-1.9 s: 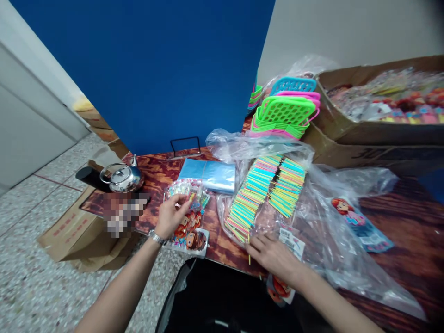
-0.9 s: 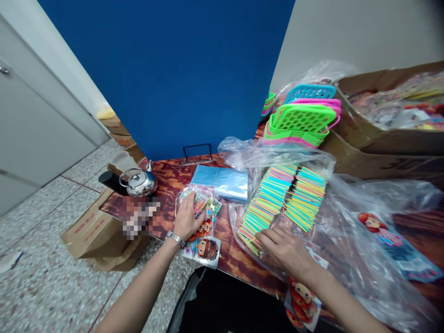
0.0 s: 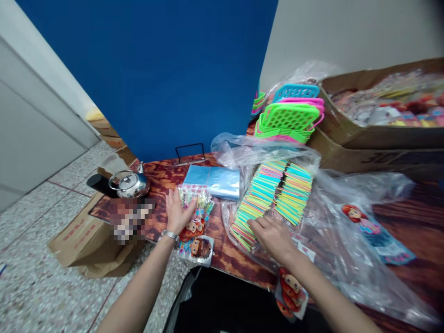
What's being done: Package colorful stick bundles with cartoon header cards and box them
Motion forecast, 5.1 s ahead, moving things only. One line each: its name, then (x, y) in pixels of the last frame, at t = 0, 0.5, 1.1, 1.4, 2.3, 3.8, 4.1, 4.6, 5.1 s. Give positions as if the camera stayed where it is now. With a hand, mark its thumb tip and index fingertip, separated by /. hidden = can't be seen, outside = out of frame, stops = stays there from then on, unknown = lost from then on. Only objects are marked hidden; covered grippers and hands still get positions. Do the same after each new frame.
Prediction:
clear cartoon-printed packet: (294, 281) (298, 273) (284, 254) (260, 249) (229, 240) (240, 244) (248, 247) (242, 239) (239, 233)
bundle of colorful sticks: hidden hidden hidden hidden (244, 236) (259, 212) (273, 203) (249, 226) (241, 229)
left hand: (196, 201)/(182, 189) (198, 203)/(187, 188) (267, 243)/(268, 234) (254, 237)/(257, 241) (228, 229)/(222, 235) (239, 234)/(234, 239) (251, 240)/(244, 243) (245, 237)/(243, 235) (238, 237)/(240, 231)
right hand: (256, 226)/(253, 228) (291, 230)/(288, 224) (288, 229)/(284, 231) (264, 222)/(266, 226) (252, 227)/(250, 227) (261, 212)/(257, 218) (281, 205)/(269, 202) (260, 222)/(252, 209) (251, 231)/(247, 226)

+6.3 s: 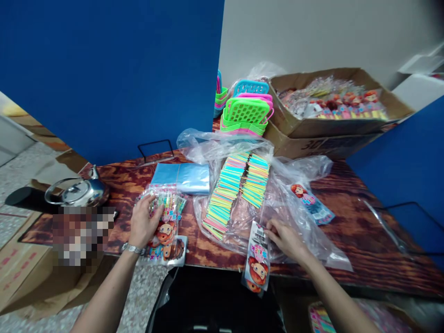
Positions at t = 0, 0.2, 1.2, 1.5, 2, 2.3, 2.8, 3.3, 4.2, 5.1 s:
clear cartoon-printed packet: (258, 257) (257, 243) (228, 239) (212, 253) (212, 261) (212, 260) (212, 254) (208, 234) (203, 238) (204, 243)
bundle of colorful sticks: hidden hidden hidden hidden (215, 224) (215, 224) (215, 220) (219, 215) (227, 227) (237, 213)
left hand: (162, 205)/(156, 197) (161, 204)/(155, 196) (225, 241)/(225, 244) (218, 249)/(210, 252) (219, 255)/(211, 259) (219, 254)/(211, 258) (218, 251)/(210, 253) (212, 230)/(205, 232) (204, 235)/(196, 240) (208, 237)/(201, 241)
right hand: (266, 229)/(270, 232) (269, 219)/(271, 223) (235, 227)/(233, 231) (227, 217)/(221, 217) (223, 218)/(220, 218) (224, 216)/(222, 217) (224, 216)/(221, 217) (215, 219)/(217, 226) (226, 228)/(217, 225) (231, 216)/(225, 214)

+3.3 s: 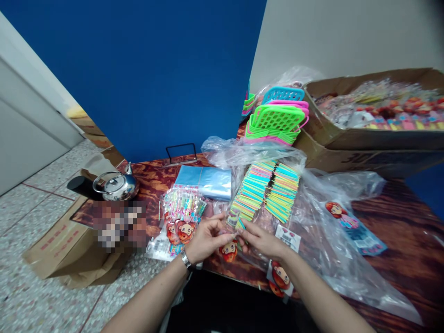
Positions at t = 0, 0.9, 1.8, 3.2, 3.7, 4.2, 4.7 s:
clear cartoon-printed packet: (229, 241) (224, 244) (224, 249) (226, 236) (224, 237) (187, 221) (189, 218)
clear cartoon-printed packet: (283, 261) (283, 261) (283, 261) (283, 261) (283, 261) (282, 261) (282, 251)
bundle of colorful sticks: (240, 224) (250, 238) (262, 224) (229, 232) (228, 234) (188, 206) (189, 207)
left hand: (234, 238)/(226, 239) (225, 242)/(216, 245) (229, 245)/(221, 247) (232, 240)/(234, 235) (226, 238)/(230, 234) (185, 207)/(179, 196) (195, 219)/(180, 196)
right hand: (236, 227)/(238, 234) (248, 239)/(240, 233) (256, 227)/(249, 224) (242, 236)/(235, 232) (240, 236)/(232, 229) (287, 234)/(285, 223) (207, 205)/(203, 198)

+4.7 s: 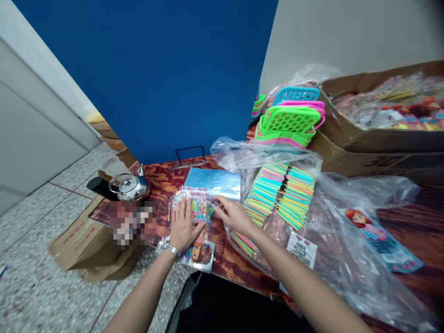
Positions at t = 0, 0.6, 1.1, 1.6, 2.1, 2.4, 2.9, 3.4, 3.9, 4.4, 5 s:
clear cartoon-printed packet: (298, 262) (298, 262) (298, 262) (298, 262) (298, 262) (298, 262) (296, 271) (298, 271) (270, 255) (243, 262) (239, 269)
left hand: (204, 221)/(190, 198) (204, 222)/(189, 200) (205, 222)/(190, 200) (206, 222)/(190, 200) (206, 223)/(191, 200) (205, 221)/(190, 199) (209, 218)/(199, 194) (266, 248)/(264, 223) (262, 234)/(273, 246) (252, 255)/(244, 256) (248, 259)/(239, 263)
right hand: (216, 208)/(212, 201) (202, 202)/(200, 195) (201, 201)/(203, 197) (202, 201)/(205, 200) (200, 201)/(203, 202) (205, 199)/(203, 191) (310, 248)/(310, 240) (321, 242)/(310, 238) (292, 230)/(286, 228) (265, 232)/(257, 230) (254, 227)/(249, 227)

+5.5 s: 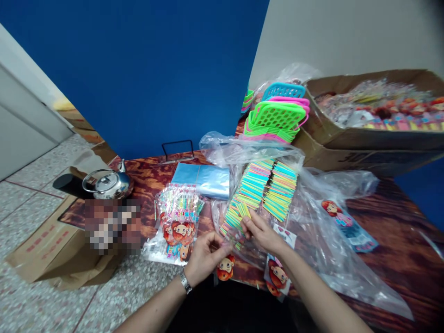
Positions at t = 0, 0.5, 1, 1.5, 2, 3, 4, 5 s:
clear cartoon-printed packet: (226, 259) (228, 251) (232, 251) (226, 246) (226, 247) (226, 248) (228, 247) (229, 233)
bundle of colorful sticks: (243, 213) (266, 205) (260, 209) (255, 226) (255, 229) (254, 226) (246, 216) (231, 229)
left hand: (232, 246)/(224, 250) (231, 239)/(224, 243) (235, 235)/(228, 240) (227, 233)/(221, 239) (226, 234)/(221, 239) (227, 235)/(222, 241) (230, 234)/(227, 238) (225, 233)/(230, 229)
right hand: (243, 217)/(243, 226) (262, 206)/(254, 208) (253, 213)/(239, 210) (247, 225)/(244, 223) (247, 228)/(245, 225) (244, 226)/(240, 224) (242, 218)/(234, 209) (244, 230)/(235, 224)

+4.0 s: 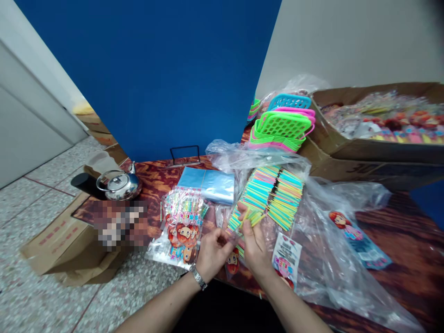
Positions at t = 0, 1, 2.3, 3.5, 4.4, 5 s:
clear cartoon-printed packet: (231, 251) (233, 237) (189, 228) (184, 221) (185, 224) (185, 220)
bundle of colorful sticks: (250, 221) (234, 233) (190, 212) (187, 211) (187, 212) (187, 209)
left hand: (234, 239)/(230, 243) (228, 237)/(234, 234) (184, 212)/(178, 198) (180, 213)/(165, 197) (180, 212)/(167, 199) (179, 208)/(168, 197)
right hand: (246, 223)/(238, 213) (247, 235)/(239, 228) (199, 236)/(203, 215) (195, 214)/(211, 207) (192, 217)/(209, 204) (206, 207)/(203, 206)

